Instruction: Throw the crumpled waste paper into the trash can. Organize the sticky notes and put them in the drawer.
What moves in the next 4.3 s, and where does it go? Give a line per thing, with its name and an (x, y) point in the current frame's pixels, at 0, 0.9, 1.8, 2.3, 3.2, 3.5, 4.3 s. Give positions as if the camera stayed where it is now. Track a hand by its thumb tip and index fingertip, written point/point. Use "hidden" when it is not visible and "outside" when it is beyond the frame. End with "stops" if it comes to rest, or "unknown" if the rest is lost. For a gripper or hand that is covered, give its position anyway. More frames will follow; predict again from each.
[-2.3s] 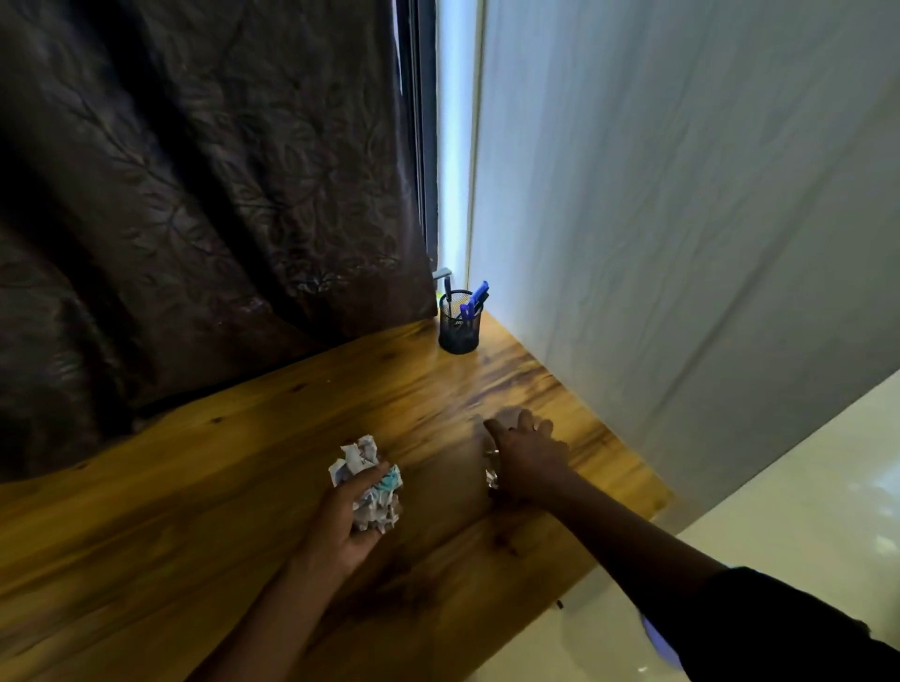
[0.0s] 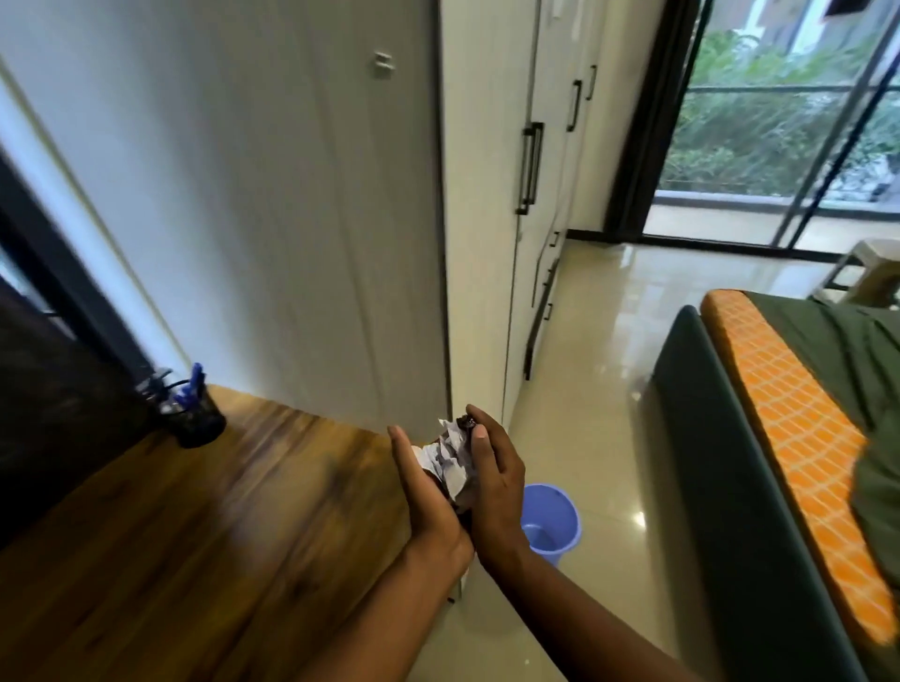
crumpled waste paper: (447, 458) (550, 484) (532, 532) (537, 532) (537, 532) (537, 532) hidden
left hand: (405, 426)/(464, 416) (557, 441)/(569, 444) (532, 498)/(544, 508) (531, 500)/(541, 510) outside outside unknown
right hand: (478, 428)/(468, 408) (576, 438)/(570, 435) (560, 500)/(549, 515) (560, 497)/(554, 513) (504, 650)/(507, 657) outside outside

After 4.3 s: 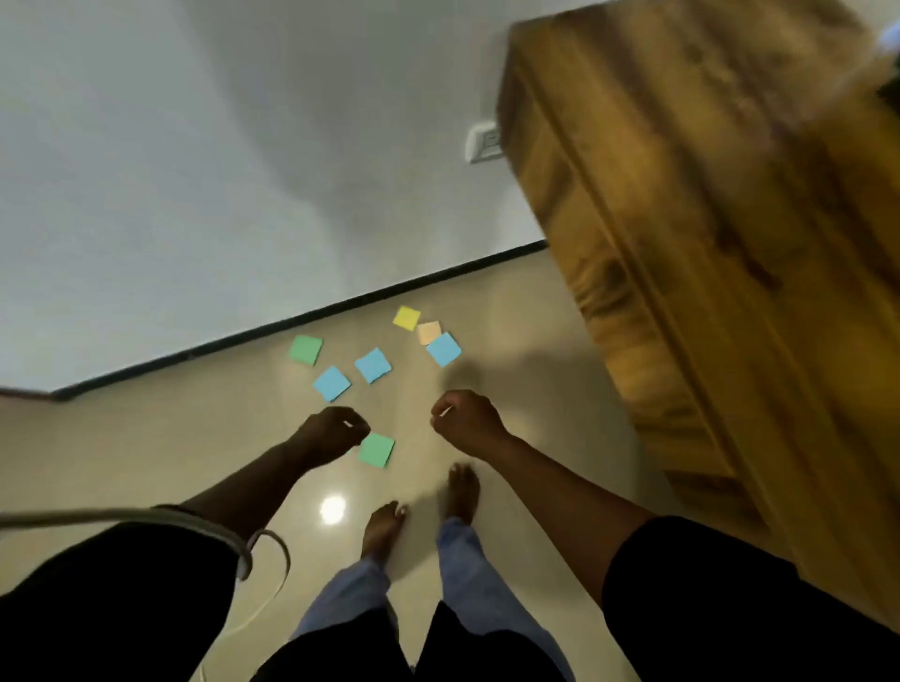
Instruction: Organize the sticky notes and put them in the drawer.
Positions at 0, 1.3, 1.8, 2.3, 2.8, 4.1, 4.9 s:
green sticky note pad: (375, 450) (368, 452) (369, 453) (347, 456) (323, 468) (316, 473) (330, 451)
yellow sticky note pad with marked edge: (315, 431) (315, 431) (315, 431) (315, 431) (315, 431) (321, 442) (334, 453)
left hand: (364, 427)/(366, 432) (347, 472)/(352, 471) (342, 476)/(347, 475) (338, 458)/(331, 460) (317, 467)/(317, 462) (308, 474)/(308, 470) (323, 453)/(320, 449)
right hand: (434, 420)/(434, 419) (374, 457)/(381, 427) (377, 451)/(383, 433) (349, 442)/(343, 441) (322, 441)/(321, 440) (329, 430)/(319, 427) (331, 388)/(329, 378)

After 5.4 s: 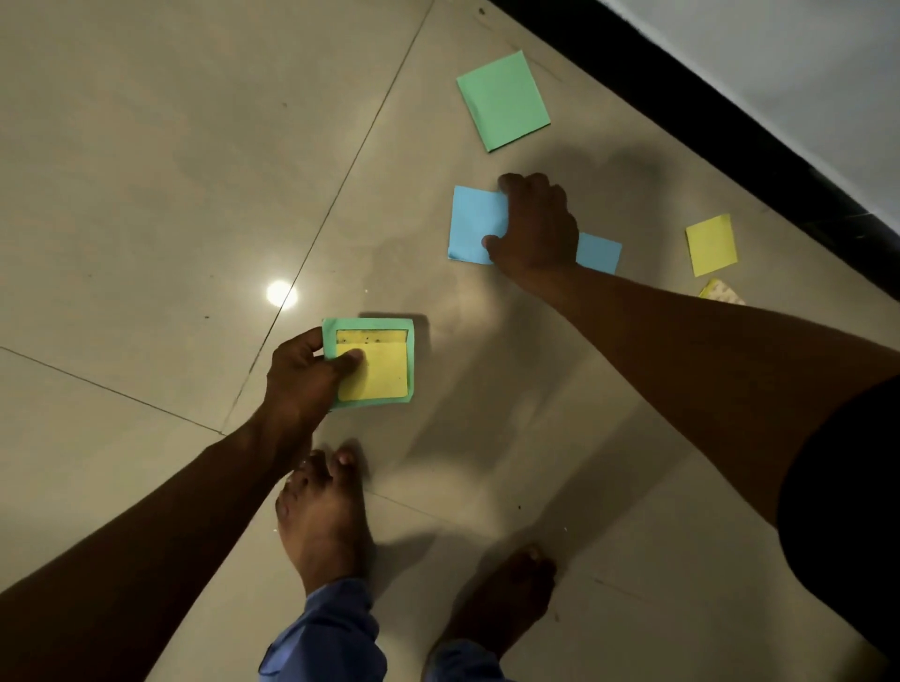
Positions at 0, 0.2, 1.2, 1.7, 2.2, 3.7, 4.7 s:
green sticky note pad: (370, 361) (370, 360) (418, 391) (435, 342) (463, 352) (495, 321) (461, 305)
yellow sticky note pad with marked edge: (373, 364) (371, 364) (415, 399) (426, 344) (459, 341) (494, 312) (454, 295)
blue sticky note pad: (482, 225) (480, 229) (514, 386) (529, 366) (493, 288) (505, 273) (462, 255)
blue sticky note pad: (596, 253) (596, 253) (596, 253) (596, 253) (596, 253) (585, 266) (514, 282)
left hand: (359, 354)/(360, 333) (357, 352)/(358, 332) (390, 379)/(406, 359) (394, 305)/(420, 279) (433, 298)/(461, 276) (478, 302)/(491, 288) (439, 285)/(446, 266)
right hand: (489, 241)/(508, 191) (485, 246)/(511, 201) (523, 368)/(536, 335) (492, 246)/(476, 232) (468, 248)/(455, 237) (591, 249)/(596, 238) (501, 250)/(492, 246)

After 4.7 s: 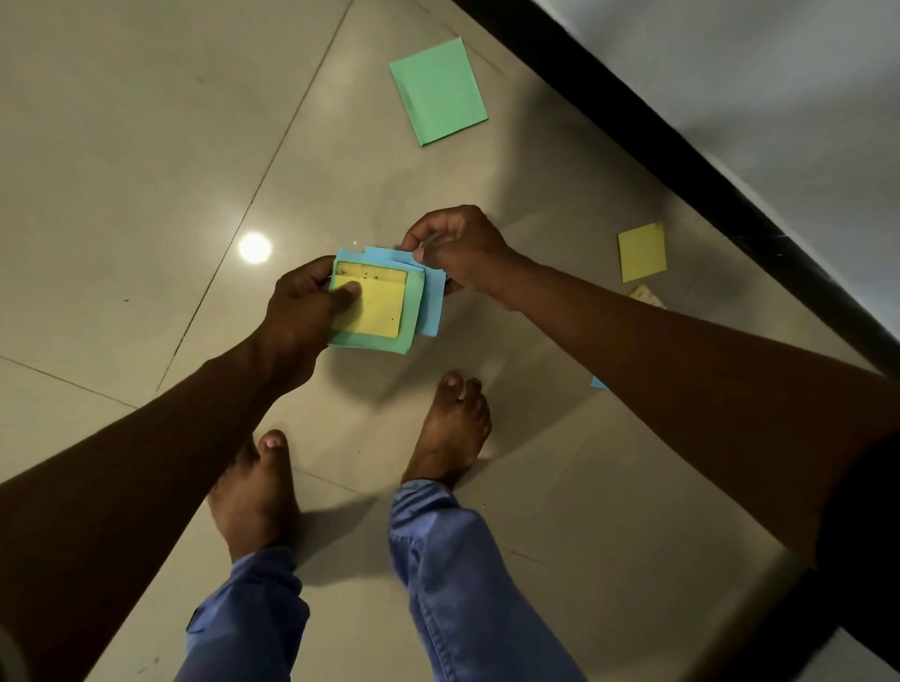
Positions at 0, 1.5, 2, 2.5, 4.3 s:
green sticky note pad: (377, 308) (347, 261) (373, 283) (424, 327) (556, 410)
yellow sticky note pad with marked edge: (368, 300) (335, 250) (362, 272) (418, 312) (554, 397)
blue sticky note pad: (377, 260) (342, 211) (375, 233) (446, 279) (583, 382)
blue sticky note pad: (426, 291) (376, 213) (414, 241) (485, 317) hidden
green sticky note pad: (439, 90) (434, 91) (438, 122) (491, 307) (591, 385)
blue sticky note pad: (598, 382) (598, 382) (598, 382) (598, 382) (621, 363)
left hand: (354, 289)/(364, 268) (320, 241)/(323, 218) (351, 262)/(356, 239) (407, 298)/(426, 274) (556, 370)/(569, 353)
right hand: (419, 256)/(407, 253) (443, 104)/(496, 44) (482, 120)/(468, 106) (518, 277)/(491, 274) (619, 370)/(662, 369)

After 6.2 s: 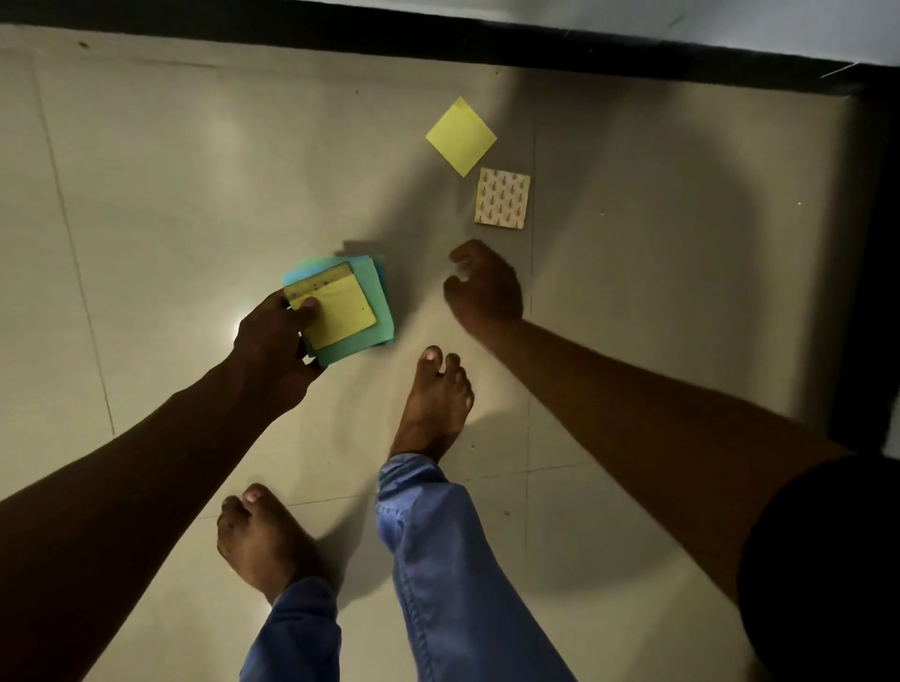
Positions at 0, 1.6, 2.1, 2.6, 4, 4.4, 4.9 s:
green sticky note pad: (354, 318) hidden (303, 384) (301, 397) (356, 361) (301, 395) (127, 532)
yellow sticky note pad with marked edge: (332, 305) hidden (265, 306) hidden hidden hidden hidden
yellow sticky note pad with patterned back: (502, 198) (457, 219) (316, 339) (289, 346) (344, 320) (276, 343) hidden
plain yellow sticky note pad: (461, 136) (461, 136) (461, 136) (461, 136) (433, 165) (333, 321) (151, 392)
right hand: (452, 282)/(452, 260) (477, 198)/(461, 190) (323, 308)/(316, 294) (285, 310)/(282, 295) (455, 172)/(457, 162) (363, 298)/(343, 284) (170, 379)/(165, 332)

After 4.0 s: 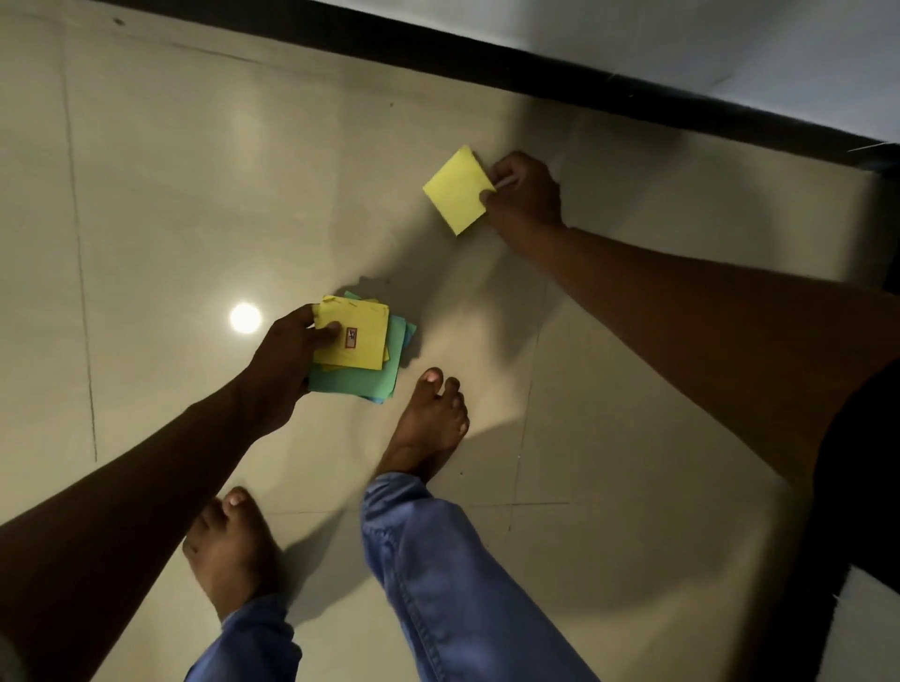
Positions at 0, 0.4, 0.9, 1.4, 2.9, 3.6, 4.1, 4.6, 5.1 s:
green sticky note pad: (357, 378) (298, 413) (99, 578) hidden hidden hidden hidden hidden hidden
yellow sticky note pad with patterned back: (350, 335) (281, 353) hidden hidden hidden hidden hidden hidden hidden
plain yellow sticky note pad: (460, 188) (339, 341) (121, 444) hidden hidden hidden hidden hidden hidden
left hand: (341, 327)/(348, 311) (275, 344)/(296, 322) outside/(86, 386) unknown
right hand: (482, 200)/(485, 190) (375, 320)/(356, 303) (173, 419)/(174, 365) unknown

